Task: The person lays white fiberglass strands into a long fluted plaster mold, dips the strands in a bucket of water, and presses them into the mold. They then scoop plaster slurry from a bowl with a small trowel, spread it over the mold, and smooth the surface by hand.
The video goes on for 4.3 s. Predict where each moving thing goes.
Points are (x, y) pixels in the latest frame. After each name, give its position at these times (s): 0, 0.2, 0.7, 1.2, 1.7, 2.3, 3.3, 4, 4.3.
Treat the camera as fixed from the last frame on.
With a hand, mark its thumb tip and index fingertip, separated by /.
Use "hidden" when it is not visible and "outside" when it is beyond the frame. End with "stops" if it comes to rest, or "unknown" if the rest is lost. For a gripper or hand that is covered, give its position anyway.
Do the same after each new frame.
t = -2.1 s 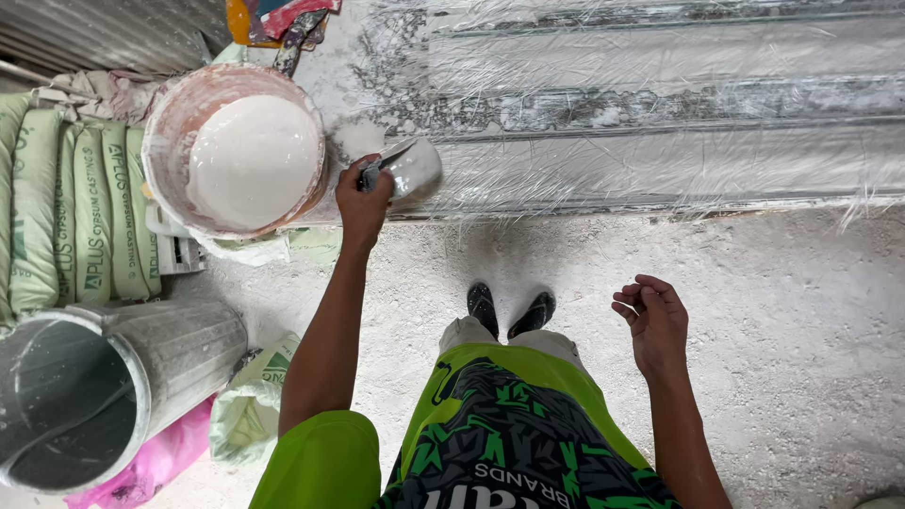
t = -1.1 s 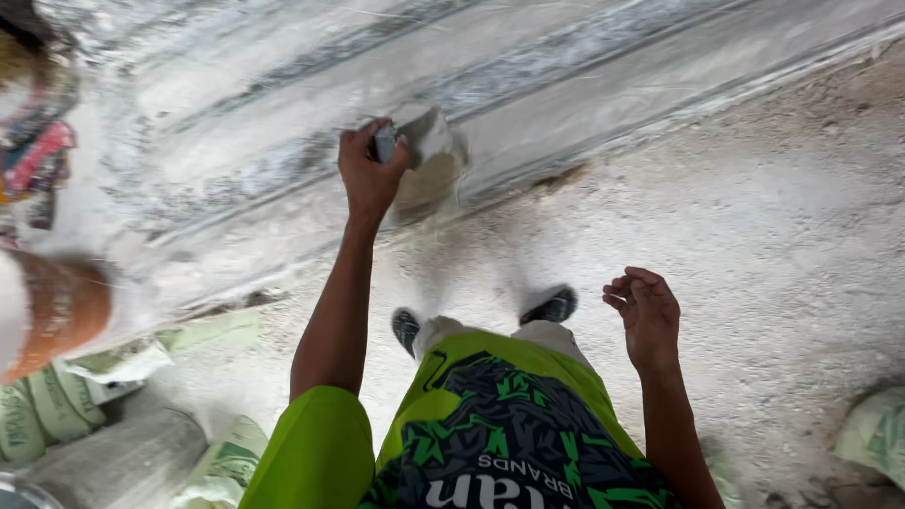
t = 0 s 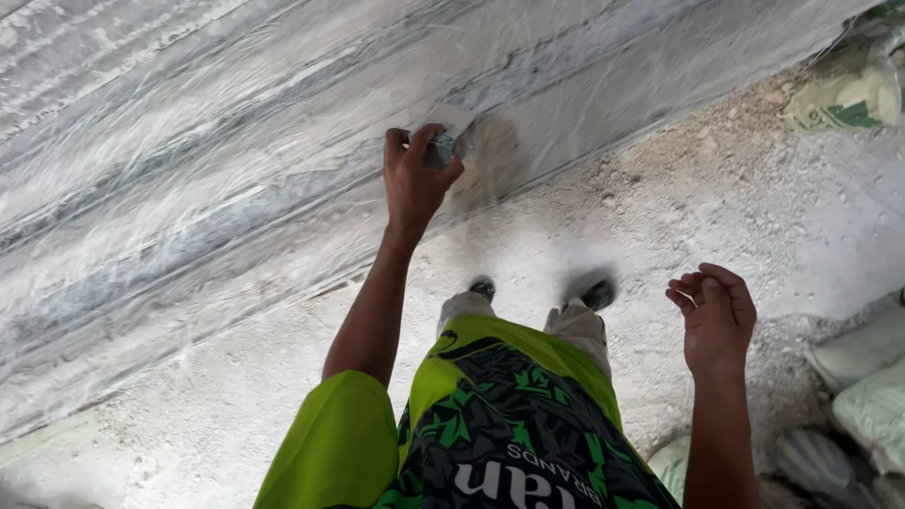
small gray plaster scoop: (451, 134) (517, 106) (679, 17) outside outside (437, 185) (131, 309) outside outside
left hand: (454, 157)/(435, 127) (517, 120)/(502, 88) (684, 57)/(682, 15) (778, 27)/outside (778, 11)/outside (466, 193)/(433, 187) (156, 314)/(110, 315) outside outside
right hand: (711, 286)/(705, 272) (752, 230)/(746, 218) outside outside outside/(891, 118) (686, 94)/(675, 92) (252, 245)/(246, 248) (37, 329)/(34, 331) (2, 353)/(1, 353)

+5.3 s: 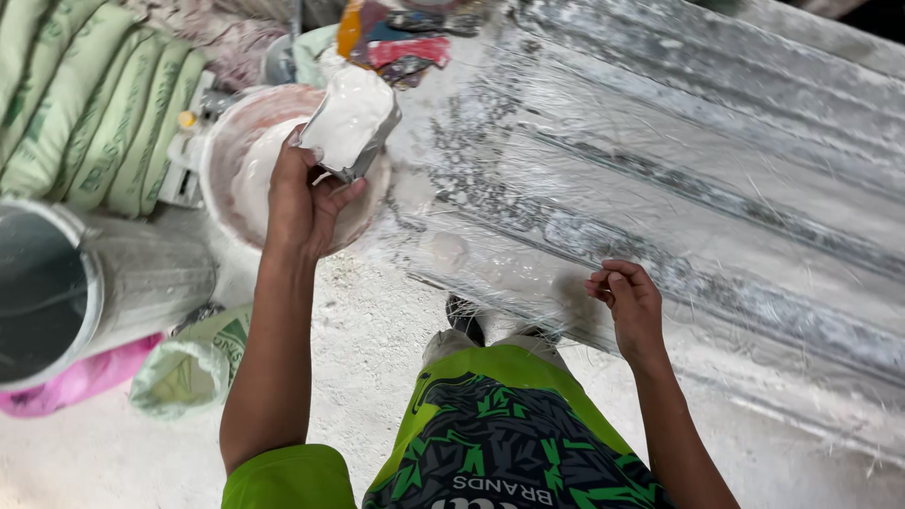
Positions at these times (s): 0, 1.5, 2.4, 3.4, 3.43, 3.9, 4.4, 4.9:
small gray plaster scoop: (351, 124) (574, 170) (891, 275) outside outside outside outside outside
left hand: (308, 152)/(318, 124) (565, 165)/(560, 143) (888, 270)/(893, 247) outside outside outside outside outside
right hand: (616, 275)/(606, 266) (726, 411)/(724, 398) outside outside outside outside outside outside

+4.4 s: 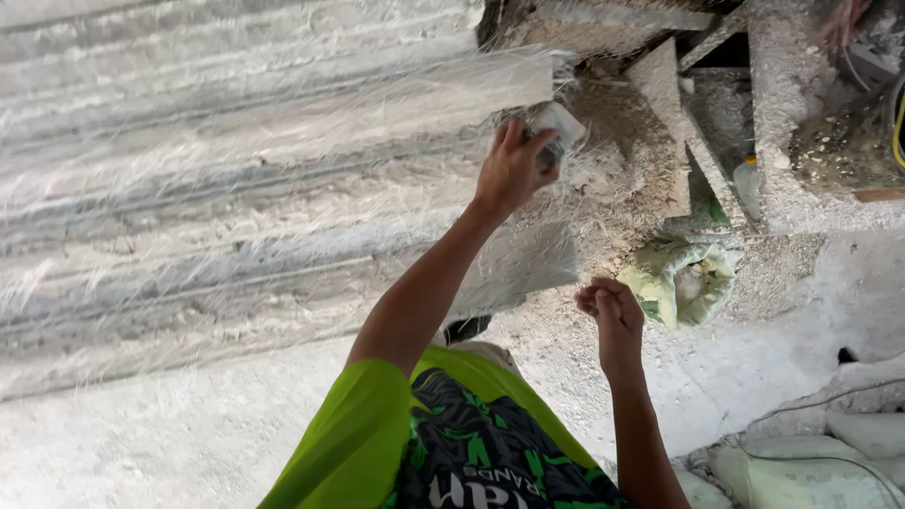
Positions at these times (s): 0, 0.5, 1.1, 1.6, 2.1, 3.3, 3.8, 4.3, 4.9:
small gray plaster scoop: (553, 133) (322, 194) (103, 379) outside outside outside outside outside outside
left hand: (553, 168)/(553, 130) (322, 209)/(298, 200) (104, 404)/(107, 390) outside outside outside outside outside outside
right hand: (604, 293)/(596, 283) (498, 222)/(487, 218) (228, 292)/(224, 295) (79, 316)/(75, 317) outside outside outside outside outside

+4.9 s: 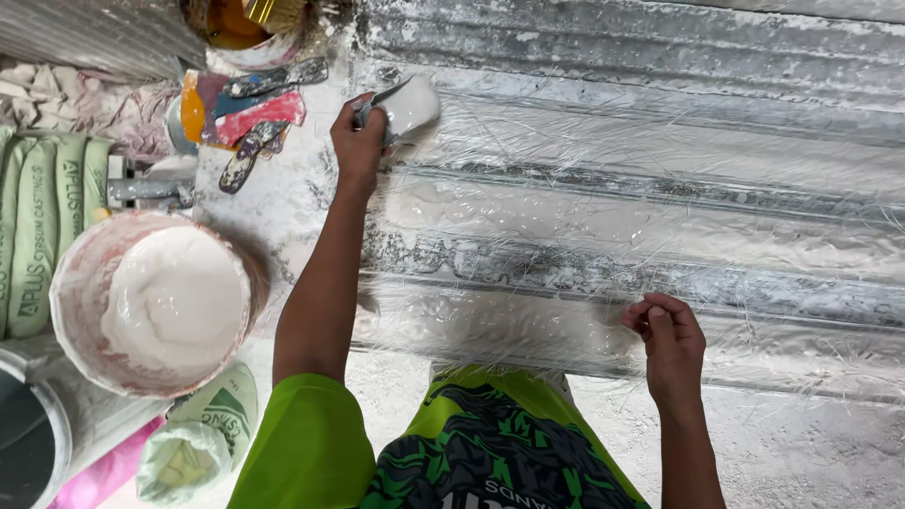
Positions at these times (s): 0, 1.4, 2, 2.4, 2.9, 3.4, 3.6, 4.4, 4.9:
small gray plaster scoop: (403, 109) (732, 120) outside outside outside outside outside outside outside
left hand: (379, 109)/(377, 96) (712, 118)/(710, 92) outside outside outside outside outside outside outside
right hand: (658, 311)/(649, 298) outside outside outside outside outside outside outside outside

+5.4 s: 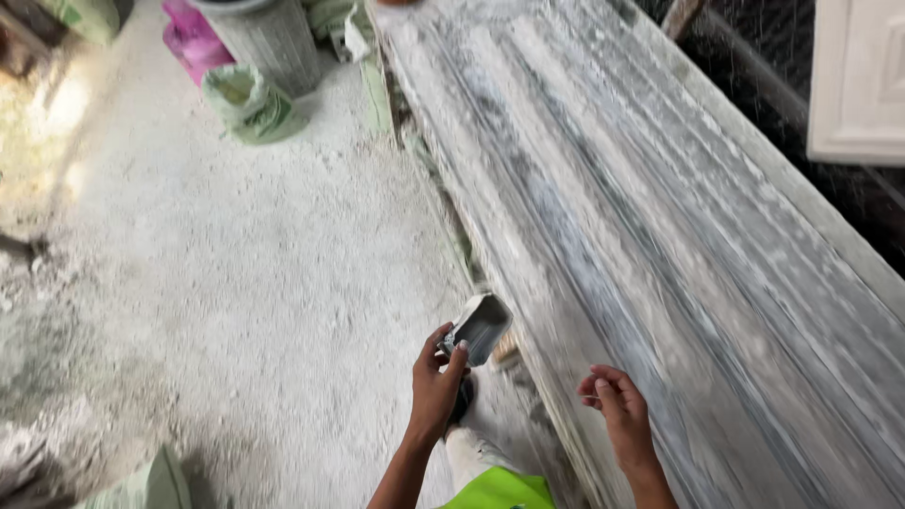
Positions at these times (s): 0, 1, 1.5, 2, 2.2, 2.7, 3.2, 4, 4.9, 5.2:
small gray plaster scoop: (477, 329) (565, 78) (462, 37) (455, 31) (458, 32) outside outside outside hidden hidden
left hand: (463, 348)/(453, 325) (573, 99)/(578, 79) (449, 43)/(449, 57) (449, 45)/(444, 54) (448, 46)/(442, 47) (446, 35)/(445, 13) (450, 93)/(454, 71) (451, 99)/(452, 74) (491, 181)/(494, 144) (537, 268)/(542, 225)
right hand: (603, 378)/(593, 367) (597, 184)/(602, 182) (534, 101)/(546, 83) (536, 93)/(550, 78) (534, 87)/(545, 72) (536, 94)/(546, 78) (564, 143)/(573, 126) (535, 97)/(545, 82) (614, 222)/(623, 197) (671, 298)/(678, 270)

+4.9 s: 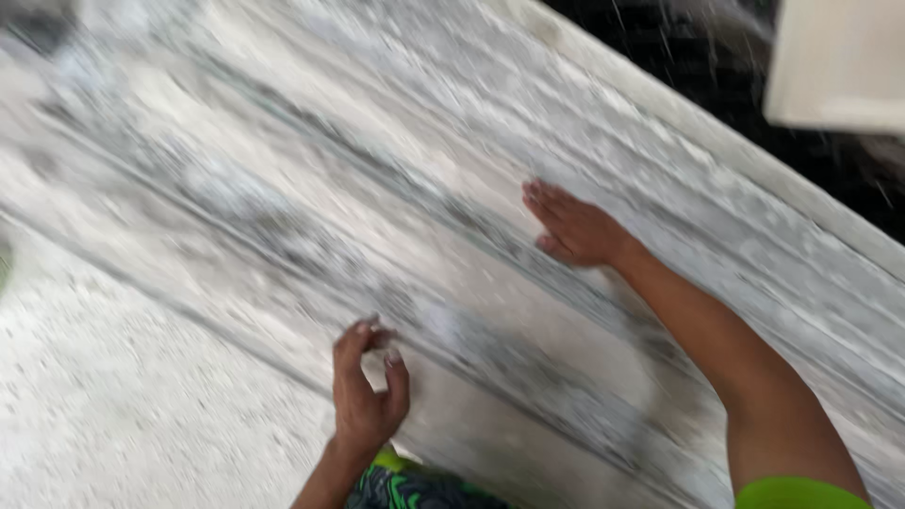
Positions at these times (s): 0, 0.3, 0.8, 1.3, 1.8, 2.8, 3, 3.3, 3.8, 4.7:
left hand: (389, 351)/(361, 321) (525, 443)/(511, 424) outside outside outside outside outside outside outside outside
right hand: (537, 240)/(527, 194) (638, 296)/(626, 253) (785, 379)/(767, 333) outside outside outside outside outside outside (828, 421)/(839, 385)

